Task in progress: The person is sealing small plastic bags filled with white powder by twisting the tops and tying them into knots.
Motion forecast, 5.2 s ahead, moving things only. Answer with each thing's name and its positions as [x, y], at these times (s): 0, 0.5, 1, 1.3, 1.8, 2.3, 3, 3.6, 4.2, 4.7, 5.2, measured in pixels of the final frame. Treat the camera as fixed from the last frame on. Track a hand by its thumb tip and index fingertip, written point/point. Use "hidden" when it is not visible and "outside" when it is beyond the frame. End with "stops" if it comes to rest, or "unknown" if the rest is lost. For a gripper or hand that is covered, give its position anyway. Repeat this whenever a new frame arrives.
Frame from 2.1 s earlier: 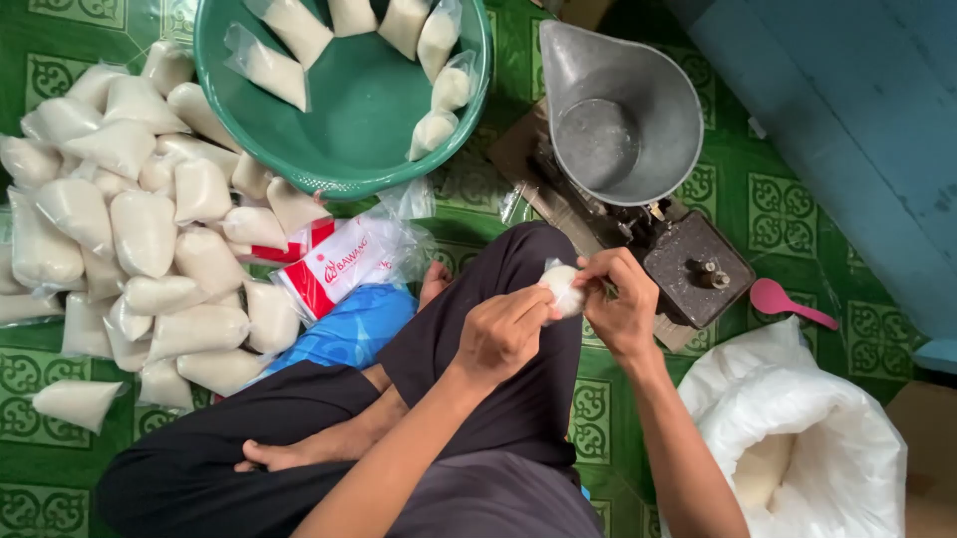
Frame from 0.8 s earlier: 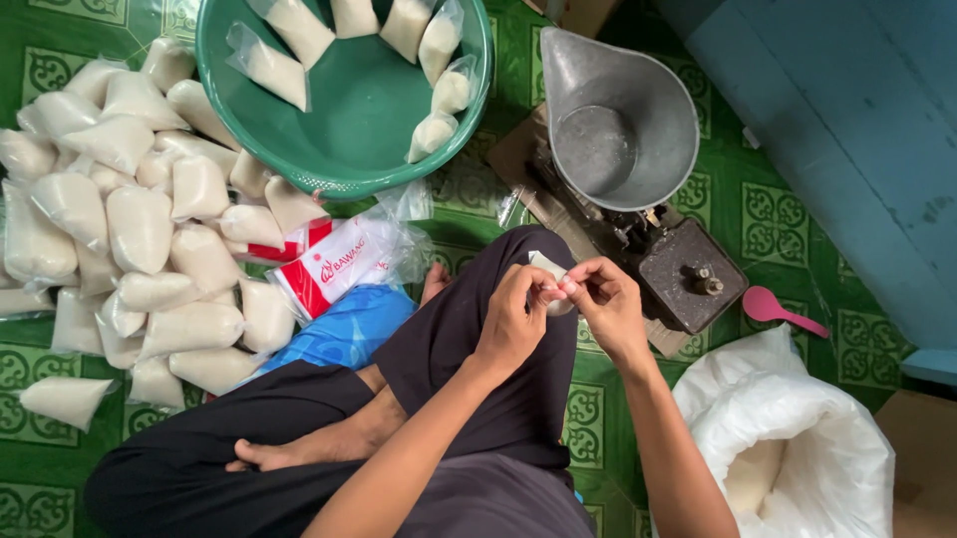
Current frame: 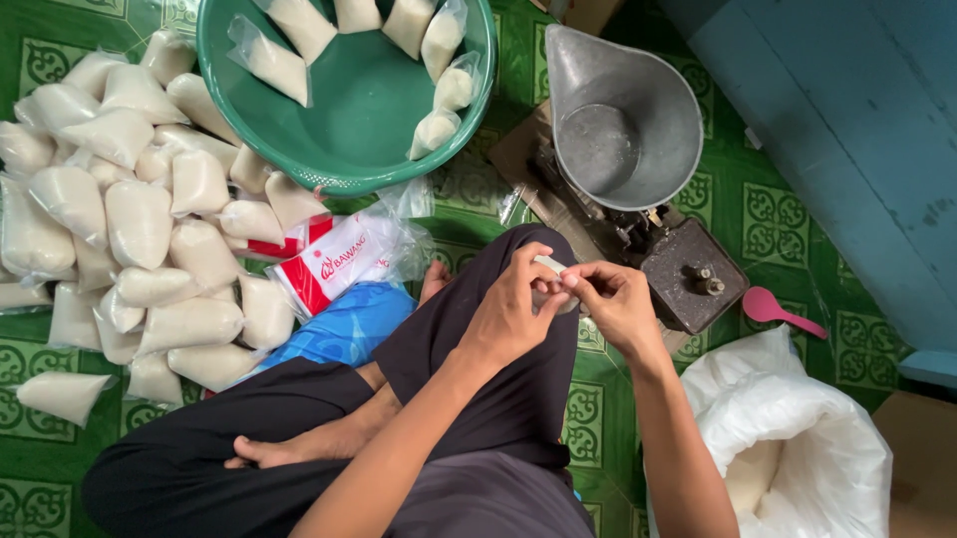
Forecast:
small plastic bag of white powder: [555, 282] [557, 288] [556, 285] [553, 278] [554, 277] [548, 280] [545, 284] [446, 342] [199, 319] [108, 371] [94, 366]
left hand: [564, 298]/[550, 254] [555, 293]/[545, 263] [554, 291]/[545, 265] [558, 291]/[553, 286] [556, 286]/[556, 286] [538, 276]/[530, 287] [500, 289]/[499, 282] [263, 475]/[252, 471] [266, 469]/[264, 473] [257, 467]/[255, 472] [263, 456]/[260, 461]
right hand: [567, 281]/[563, 281] [563, 283]/[562, 285] [573, 285]/[562, 297] [563, 291]/[570, 299] [561, 286]/[564, 288] [569, 295]/[559, 302] [514, 308]/[555, 262] [437, 358]/[414, 334] [142, 397]/[124, 350] [53, 425]/[6, 412] [116, 447]/[33, 437]

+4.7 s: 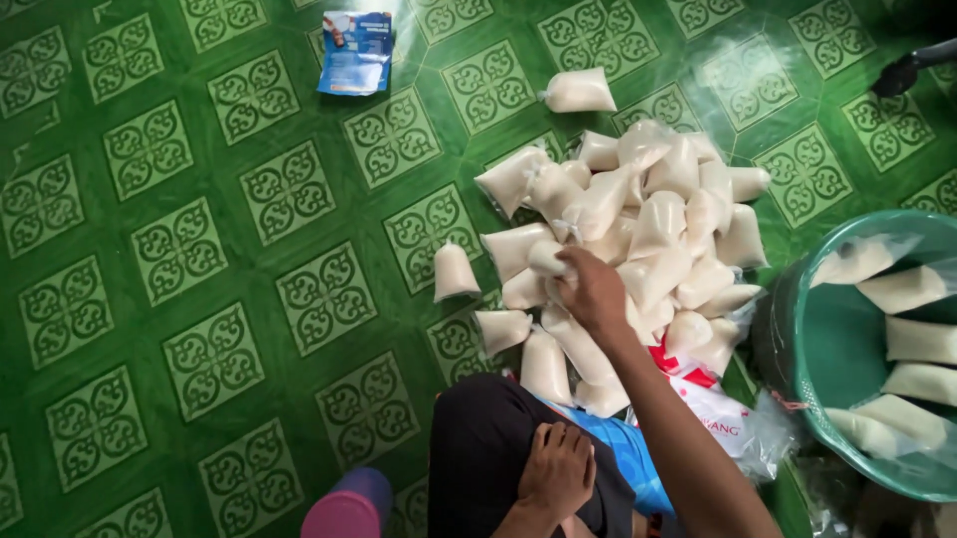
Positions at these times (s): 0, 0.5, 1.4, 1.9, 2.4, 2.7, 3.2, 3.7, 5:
small plastic bag of white powder: [550, 260] [525, 242] stops
small plastic bag of white powder: [864, 432] [864, 432] [864, 432] [860, 387] outside outside outside outside outside
right hand: [558, 284]/[563, 254] [577, 346]/[583, 300] outside [922, 405]/[926, 405] outside outside outside outside outside

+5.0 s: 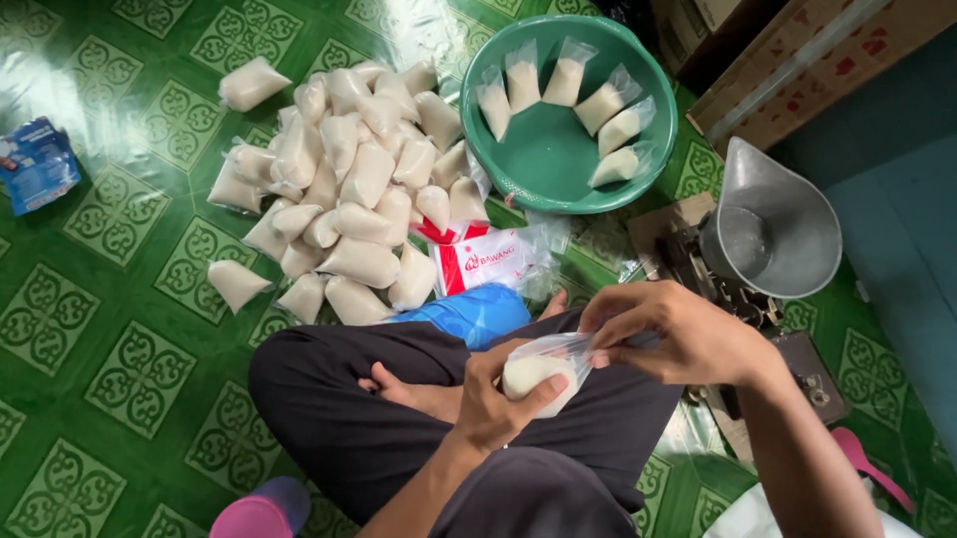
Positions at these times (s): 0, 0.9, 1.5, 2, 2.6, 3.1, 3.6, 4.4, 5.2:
small plastic bag of white powder: [538, 375] [539, 372] [535, 371] [539, 382] [571, 424] [525, 345] [541, 354] [502, 369] [493, 381]
left hand: [558, 384]/[558, 351] [557, 376]/[550, 359] [557, 373]/[546, 364] [561, 386]/[549, 373] [586, 446]/[567, 428] [541, 356]/[524, 340] [536, 421]/[496, 313] [528, 403]/[514, 374] [529, 394]/[510, 382]
right hand: [602, 364]/[588, 357] [583, 369]/[577, 350] [576, 339]/[560, 290] [533, 330]/[577, 347] [575, 370]/[640, 367] [597, 365]/[553, 320] [529, 347]/[517, 302] [539, 370]/[520, 307] [474, 318]/[529, 339]

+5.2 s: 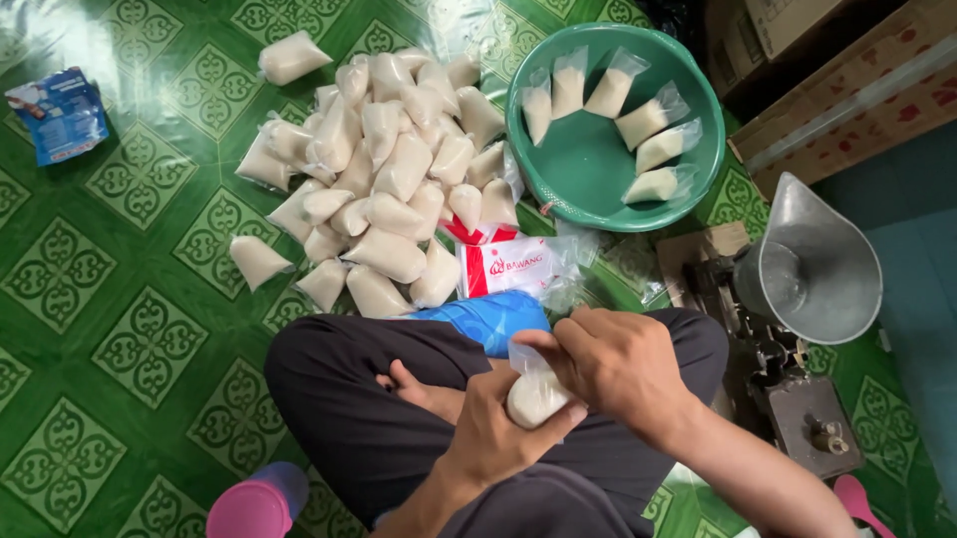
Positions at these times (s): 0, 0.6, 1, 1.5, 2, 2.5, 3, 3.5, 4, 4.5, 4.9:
small plastic bag of white powder: [538, 393] [567, 452] [614, 373] [716, 351] [729, 348] [728, 355] [710, 354] [717, 356] [693, 353] [688, 367] [689, 368]
left hand: [573, 410]/[552, 396] [588, 478]/[571, 455] [631, 409]/[647, 354] [704, 348]/[710, 344] [723, 344]/[727, 339] [714, 381]/[739, 328] [665, 339]/[664, 328] [665, 334]/[662, 337] [672, 331]/[671, 337] [678, 334]/[663, 341] [677, 335]/[656, 342]
right hand: [526, 328]/[580, 356] [578, 392]/[643, 399] [657, 376]/[679, 379] [725, 346]/[763, 367] [750, 362]/[757, 359] [750, 360]/[758, 359] [753, 361]/[757, 355] [736, 369]/[761, 330] [707, 369]/[715, 361] [721, 367]/[726, 370] [710, 368]/[713, 366]

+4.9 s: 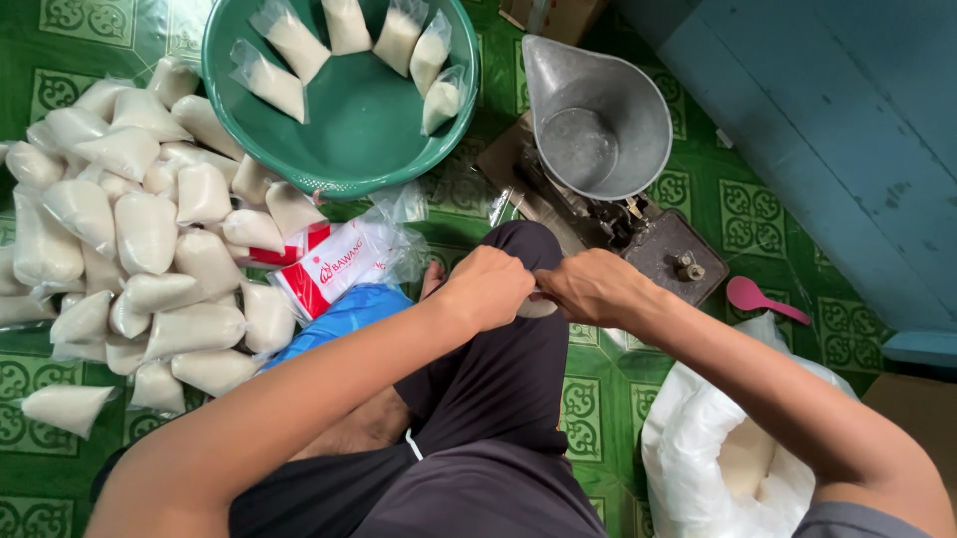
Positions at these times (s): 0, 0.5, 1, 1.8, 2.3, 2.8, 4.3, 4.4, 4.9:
small plastic bag of white powder: [537, 303] [540, 311] [537, 300] [531, 316] [520, 316] [519, 315] [719, 506] [676, 489] [537, 367]
left hand: [509, 282]/[498, 300] [511, 298]/[503, 316] [508, 299]/[504, 315] [530, 307]/[538, 336] [527, 317]/[539, 345] [531, 330]/[532, 359] [664, 536]/[643, 536] [616, 508]/[580, 495] [502, 365]/[488, 372]
right hand: [552, 292]/[555, 287] [561, 309]/[562, 303] [566, 297]/[574, 305] [542, 306]/[562, 328] [541, 317]/[540, 343] [542, 325]/[536, 347] [640, 398]/[641, 431] [603, 384]/[613, 401] [575, 299]/[580, 296]

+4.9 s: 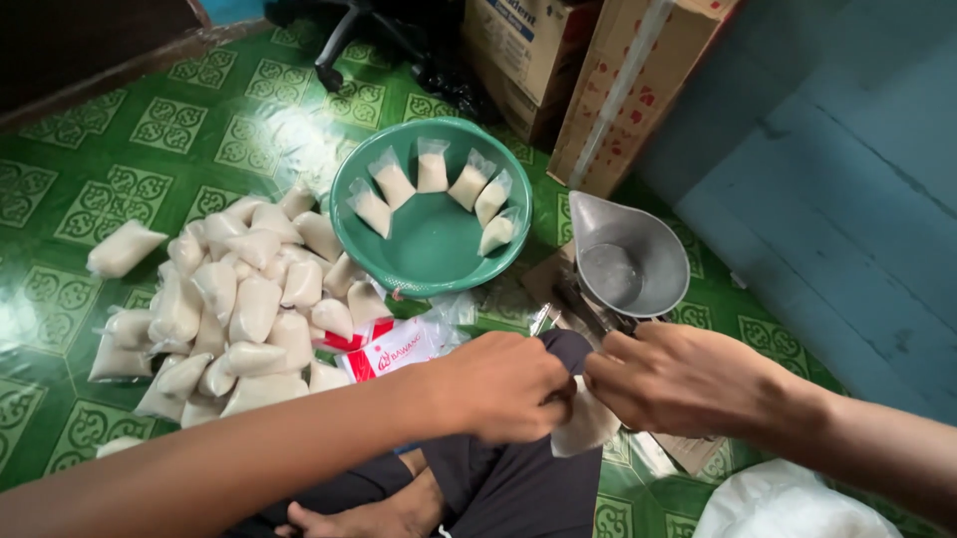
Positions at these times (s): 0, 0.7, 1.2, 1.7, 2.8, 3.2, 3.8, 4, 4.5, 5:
small plastic bag of white powder: [583, 423] [585, 371] [576, 358] [590, 300] [585, 359] [574, 364] stops
left hand: [557, 410]/[543, 418] [574, 357]/[559, 372] [577, 371]/[572, 387] [597, 352]/[581, 364] [578, 354]/[576, 374] [565, 346]/[579, 366] [576, 363]/[582, 357] [577, 359]/[570, 350] [573, 366]/[572, 355] [578, 364]/[569, 347]
right hand: [621, 375]/[625, 374] [597, 371]/[612, 382] [588, 366]/[590, 383] [582, 376]/[584, 380] [604, 350]/[611, 374] [604, 350]/[591, 368] [586, 361]/[588, 354] [583, 361]/[594, 354] [589, 365]/[581, 357] [587, 361]/[581, 367]

